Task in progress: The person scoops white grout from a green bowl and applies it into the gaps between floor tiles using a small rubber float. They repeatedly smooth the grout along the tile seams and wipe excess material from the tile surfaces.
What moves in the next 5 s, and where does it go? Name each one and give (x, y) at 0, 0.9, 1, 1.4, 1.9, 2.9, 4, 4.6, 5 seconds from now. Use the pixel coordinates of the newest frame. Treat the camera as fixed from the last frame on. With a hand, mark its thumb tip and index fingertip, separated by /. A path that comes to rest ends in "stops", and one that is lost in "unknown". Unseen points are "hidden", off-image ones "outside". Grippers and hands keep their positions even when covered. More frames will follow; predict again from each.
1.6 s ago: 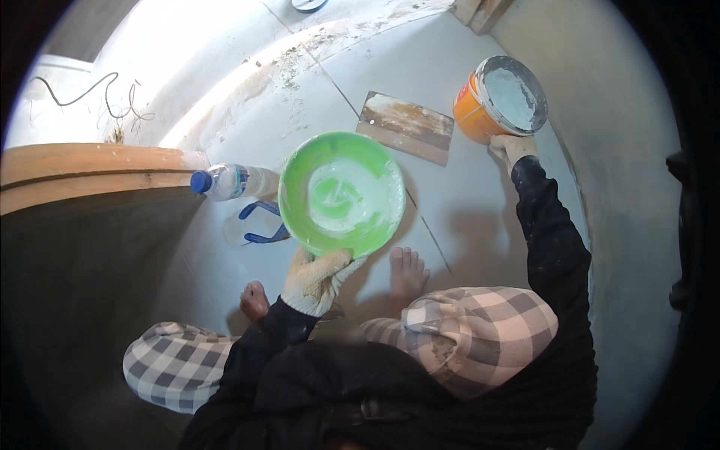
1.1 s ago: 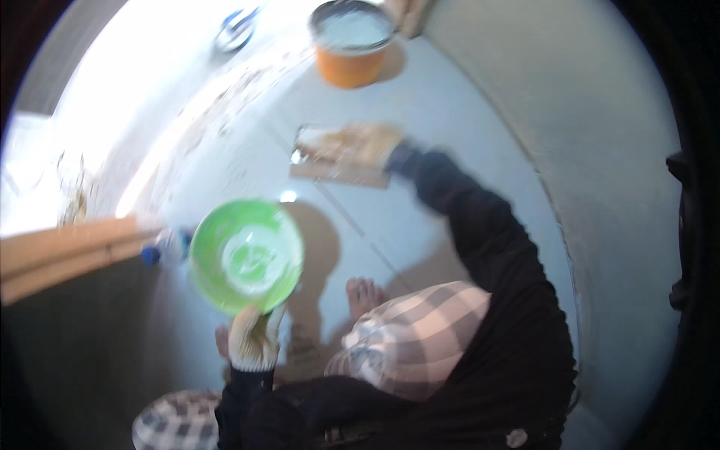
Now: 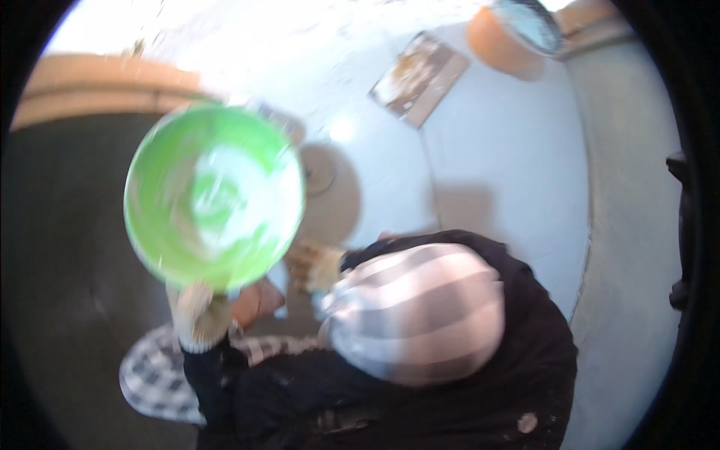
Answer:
green plastic bowl: (215, 197) hidden hidden hidden hidden (647, 159) (625, 150) (645, 136) (645, 136)
wide wooden-handled scraper: (419, 79) (419, 79) (419, 79) (419, 79) (419, 79) (419, 79) (419, 79) outside outside
small green-edged scraper: (292, 299) (485, 145) (485, 145) (485, 145) (485, 145) (485, 145) (485, 145) (485, 145) (513, 146)
blue and white rubber flip-flop: (313, 171) (313, 171) (313, 171) (344, 270) (611, 205) (608, 251) (610, 241) (620, 241) (619, 240)
right hand: (321, 275)/(309, 267) (380, 146)/(367, 127) (334, 185)/(307, 158) (328, 217)/(332, 194) (614, 233)/(614, 215) (543, 252)/(535, 211) (584, 225)/(574, 221) (590, 225)/(586, 218) (591, 227)/(586, 220)

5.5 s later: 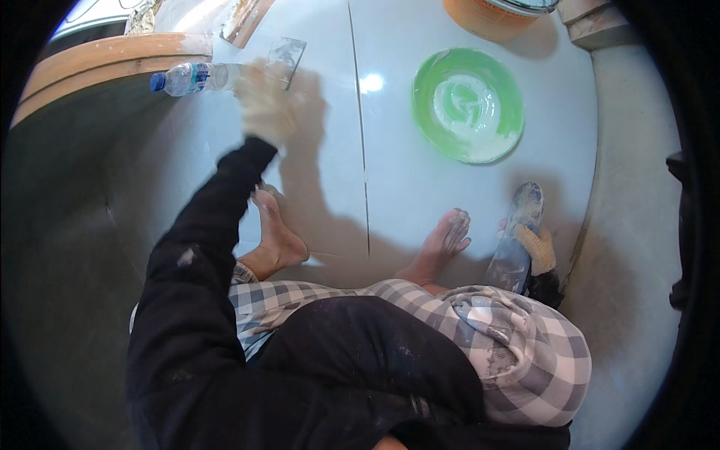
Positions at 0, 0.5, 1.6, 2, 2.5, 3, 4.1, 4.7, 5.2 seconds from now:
green plastic bowl: (467, 106) (467, 106) (277, 95) (263, 114) (292, 96) (304, 96) (385, 176) (396, 160) (387, 151)
blue and white rubber flip-flop: (515, 238) (519, 240) (523, 202) (450, 107) (362, 107) (362, 139) (410, 3) outside outside
left hand: (313, 105)/(300, 69) (224, 108)/(198, 114) (259, 68)/(280, 68) (258, 104)/(273, 93) (300, 61)/(314, 73) (315, 76)/(323, 60) (338, 166)/(370, 155) (348, 171)/(372, 147) (344, 166)/(367, 132)
right hand: (518, 227)/(509, 221) (522, 228)/(510, 225) (512, 180)/(505, 157) (450, 114)/(437, 91) (365, 117)/(351, 95) (351, 145)/(341, 131) (410, 10)/outside outside outside

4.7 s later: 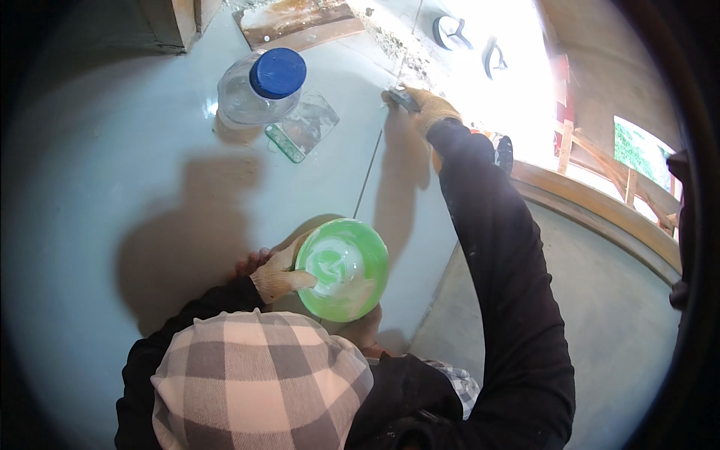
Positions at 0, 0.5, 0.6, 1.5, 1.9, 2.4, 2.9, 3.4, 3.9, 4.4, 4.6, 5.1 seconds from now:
green plastic bowl: (342, 270) (344, 267) (345, 265) (352, 260) (356, 258) (360, 252) (362, 251) (367, 247) (369, 246) (350, 209) (350, 197) (357, 194)
blue and white rubber flip-flop: (407, 103) (402, 100) (395, 102) (417, 150) (434, 178) (411, 137) (422, 141) (431, 189) (411, 107) (448, 202) (404, 201) (375, 235)
left hand: (305, 279)/(314, 248) (313, 281)/(322, 241) (315, 279)/(324, 239) (319, 277)/(320, 243) (327, 273)/(332, 232) (334, 265)/(338, 226) (333, 270)/(334, 232) (341, 261)/(346, 218) (340, 262)/(346, 217) (337, 219)/(330, 166) (345, 199)/(330, 149) (359, 192)/(345, 142)
right hand: (403, 111)/(397, 99) (406, 110)/(390, 94) (405, 114)/(380, 98) (410, 137)/(414, 112) (411, 176)/(404, 152) (412, 145)/(393, 128) (409, 151)/(384, 134) (410, 187)/(396, 166) (406, 115)/(400, 103) (439, 193)/(425, 175) (418, 211)/(395, 191) (376, 246)/(351, 231)

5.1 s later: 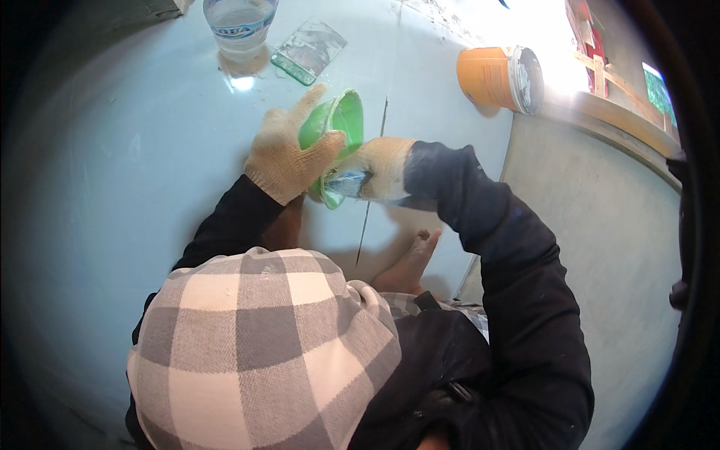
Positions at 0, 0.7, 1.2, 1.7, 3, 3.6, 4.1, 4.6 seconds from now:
green plastic bowl: (334, 144) (295, 148) (296, 146) (297, 150) (297, 154) (331, 153) (306, 131) (270, 130)
blue and white rubber flip-flop: (367, 187) (405, 101) (419, 73) (444, 128) (386, 127) (350, 132) (422, 198) (416, 183)
left hand: (334, 141)/(313, 93) (248, 154)/(253, 129) (248, 153)/(252, 128) (253, 159)/(256, 128) (230, 140)/(262, 130) (327, 129)/(325, 105) (280, 126)/(273, 91) (220, 140)/(232, 129)
right hand: (369, 199)/(341, 186) (412, 110)/(392, 86) (403, 81)/(399, 73) (419, 122)/(411, 99) (390, 141)/(371, 115) (369, 155)/(353, 141) (412, 187)/(392, 176) (393, 196)/(380, 174)

